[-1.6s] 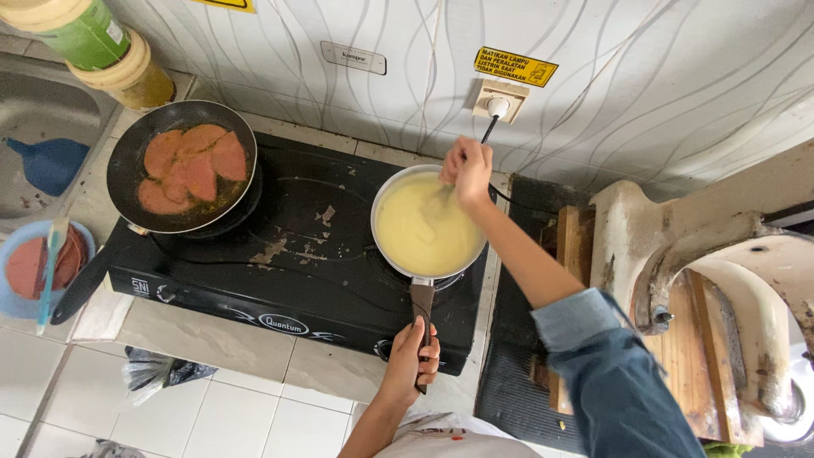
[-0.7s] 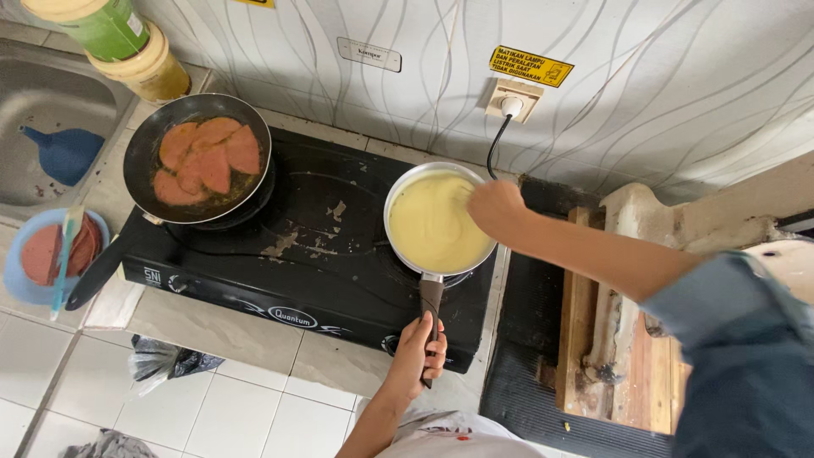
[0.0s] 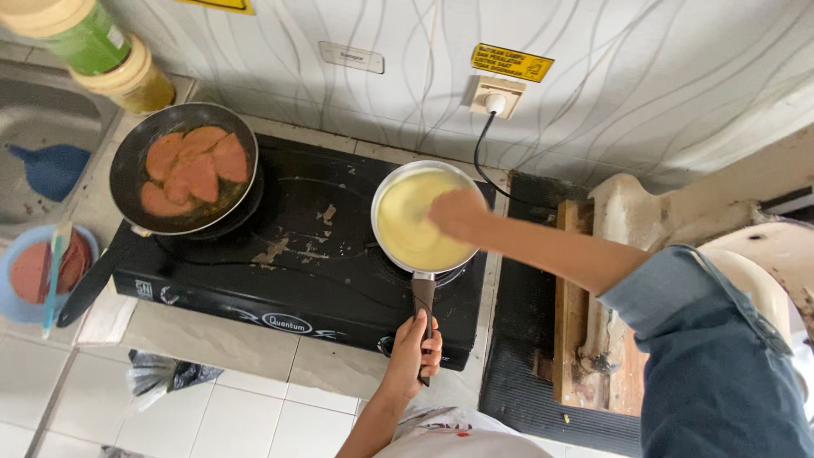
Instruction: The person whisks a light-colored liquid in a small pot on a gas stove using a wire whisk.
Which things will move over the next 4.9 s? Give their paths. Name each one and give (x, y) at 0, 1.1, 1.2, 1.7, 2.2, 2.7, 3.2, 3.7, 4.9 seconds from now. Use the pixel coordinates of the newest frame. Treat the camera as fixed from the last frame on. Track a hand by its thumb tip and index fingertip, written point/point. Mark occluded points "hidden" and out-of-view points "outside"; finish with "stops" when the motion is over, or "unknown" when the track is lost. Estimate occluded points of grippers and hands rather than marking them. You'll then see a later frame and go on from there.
wire whisk: (422, 215) (427, 243) (443, 221) (423, 251) (472, 216) (414, 249) (463, 204) (490, 188) (457, 256)
right hand: (441, 222)/(448, 223) (440, 248)/(462, 245) (463, 224)/(484, 227) (428, 268)/(442, 272) (506, 229)/(504, 231) (426, 265)/(437, 264) (482, 219)/(495, 213) (520, 229)/(544, 234) (488, 269)/(493, 264)

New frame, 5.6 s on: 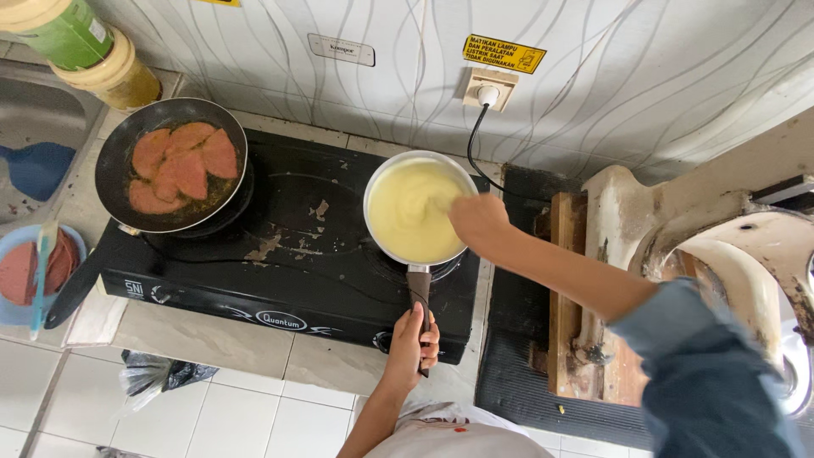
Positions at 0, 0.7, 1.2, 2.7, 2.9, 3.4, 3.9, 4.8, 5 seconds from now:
wire whisk: (440, 206) (412, 218) (393, 209) (439, 210) (419, 231) (417, 200) (469, 202) (461, 228) (462, 230)
left hand: (415, 304)/(427, 322) (416, 303)/(428, 320) (417, 303)/(426, 322) (416, 303)/(427, 320) (416, 303)/(428, 320) (419, 304)/(432, 320) (416, 302)/(431, 317) (392, 347)/(408, 355) (392, 346)/(402, 358)
right hand: (469, 233)/(467, 228) (451, 221)/(451, 215) (404, 205)/(421, 213) (450, 223)/(472, 226) (427, 225)/(441, 226) (450, 205)/(453, 206) (489, 241)/(505, 251) (478, 261)/(493, 264) (478, 258)/(496, 266)

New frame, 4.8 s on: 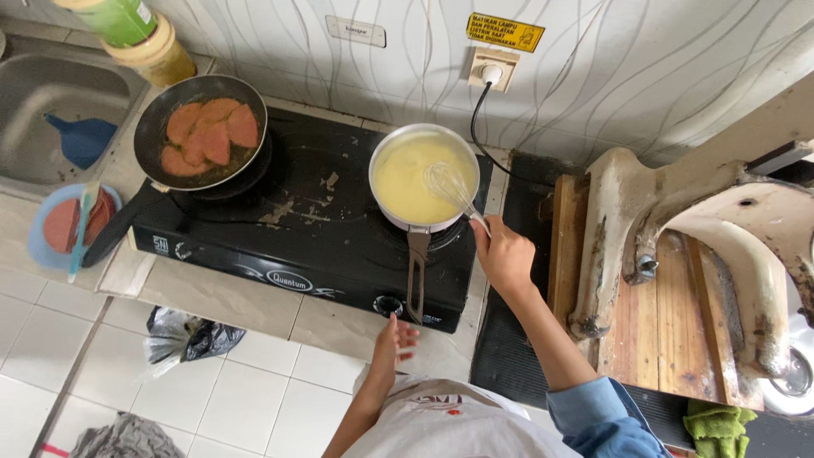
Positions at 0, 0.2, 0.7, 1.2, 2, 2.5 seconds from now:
wire whisk: (457, 193) (457, 194) (466, 189) (467, 185) (446, 174) (435, 168)
left hand: (392, 316)/(408, 327) (391, 313)/(401, 327) (395, 308)/(390, 325) (393, 314)/(381, 313) (409, 255)/(418, 271) (401, 259)/(405, 277)
right hand: (471, 224)/(486, 229) (471, 221)/(488, 230) (484, 214)/(494, 225) (486, 208)/(498, 221) (416, 182)/(417, 180) (448, 163)/(449, 157)

